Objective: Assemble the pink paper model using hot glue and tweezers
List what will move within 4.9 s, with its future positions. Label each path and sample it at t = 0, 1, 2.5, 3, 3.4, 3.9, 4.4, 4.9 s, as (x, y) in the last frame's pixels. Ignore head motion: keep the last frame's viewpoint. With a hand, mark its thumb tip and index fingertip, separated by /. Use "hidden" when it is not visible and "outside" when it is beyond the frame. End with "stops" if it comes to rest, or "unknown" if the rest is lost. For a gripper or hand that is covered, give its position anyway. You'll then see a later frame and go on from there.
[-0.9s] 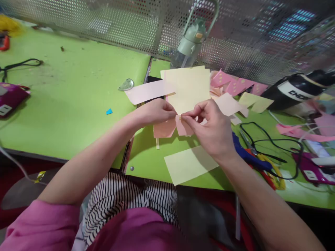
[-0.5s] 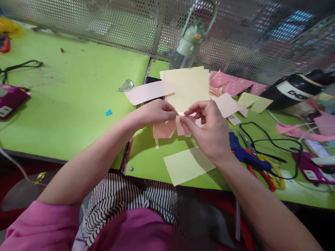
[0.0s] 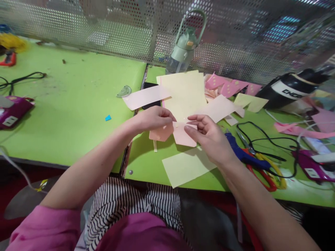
pink paper model: (173, 132) (174, 133) (173, 130) (169, 129) (167, 130) (169, 130) (170, 131) (171, 132)
left hand: (171, 123)/(174, 124) (174, 128)/(173, 129) (174, 124)/(172, 126) (171, 123)/(168, 124) (168, 123)/(167, 125) (169, 122)/(169, 124) (171, 122)/(170, 125) (167, 123)/(172, 120)
right hand: (185, 125)/(188, 118) (183, 127)/(189, 115) (189, 129)/(194, 123) (188, 131)/(191, 123) (203, 141)/(202, 139) (182, 123)/(188, 115) (175, 122)/(178, 122) (180, 119)/(181, 128)

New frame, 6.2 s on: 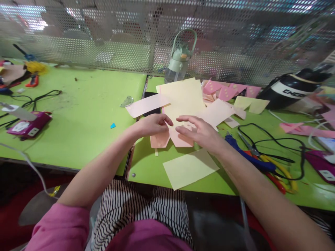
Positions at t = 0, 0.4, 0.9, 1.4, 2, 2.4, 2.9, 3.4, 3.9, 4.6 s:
pink paper model: (170, 137) (169, 137) (165, 126) (163, 119) (165, 123) (165, 123) (165, 123) (168, 127) (169, 132) (170, 131)
left hand: (166, 129)/(171, 126) (165, 130)/(170, 130) (163, 121)/(165, 119) (159, 115)/(162, 109) (160, 116)/(164, 111) (160, 117)/(165, 112) (160, 117)/(165, 112) (164, 120)/(168, 115) (165, 125)/(170, 119) (169, 124)/(169, 119)
right hand: (175, 127)/(175, 121) (211, 130)/(208, 135) (209, 142)/(209, 144) (189, 138)/(188, 141) (183, 158)/(181, 158) (181, 158)/(181, 157) (183, 154)/(184, 157) (192, 153)/(195, 151) (196, 160)/(199, 161) (249, 164)/(242, 148)

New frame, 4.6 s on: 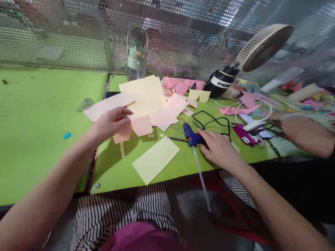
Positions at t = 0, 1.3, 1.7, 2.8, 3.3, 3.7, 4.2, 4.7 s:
blue hot glue gun: (194, 137) (192, 136) (172, 139) (168, 142) (168, 142) (170, 142) (166, 141) (166, 141)
right hand: (201, 143)/(196, 132) (186, 143)/(181, 142) (165, 148)/(165, 147) (164, 149)/(165, 149) (165, 150)/(163, 148) (166, 149)/(165, 149) (161, 147)/(162, 146) (162, 148)/(163, 148)

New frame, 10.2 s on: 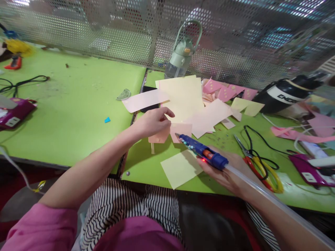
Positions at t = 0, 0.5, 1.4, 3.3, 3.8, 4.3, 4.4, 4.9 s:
blue hot glue gun: (204, 153) (204, 151) (204, 151) (204, 152) (227, 152) (243, 153) (246, 153) (245, 156)

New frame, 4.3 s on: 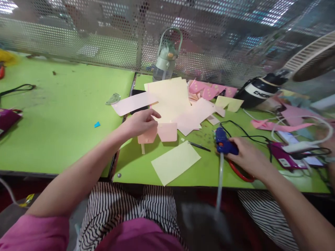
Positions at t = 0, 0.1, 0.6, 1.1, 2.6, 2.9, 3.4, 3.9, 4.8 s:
metal tweezers: (199, 146) (199, 146) (197, 146) (187, 157) (181, 158) (178, 158) (183, 149) (176, 137) (174, 137)
left hand: (154, 124)/(159, 119) (155, 124)/(159, 119) (153, 121)/(156, 116) (153, 122)/(157, 117) (154, 123)/(158, 118) (154, 123)/(158, 118) (154, 124)/(159, 119) (155, 130)/(161, 129) (155, 136)/(157, 137)

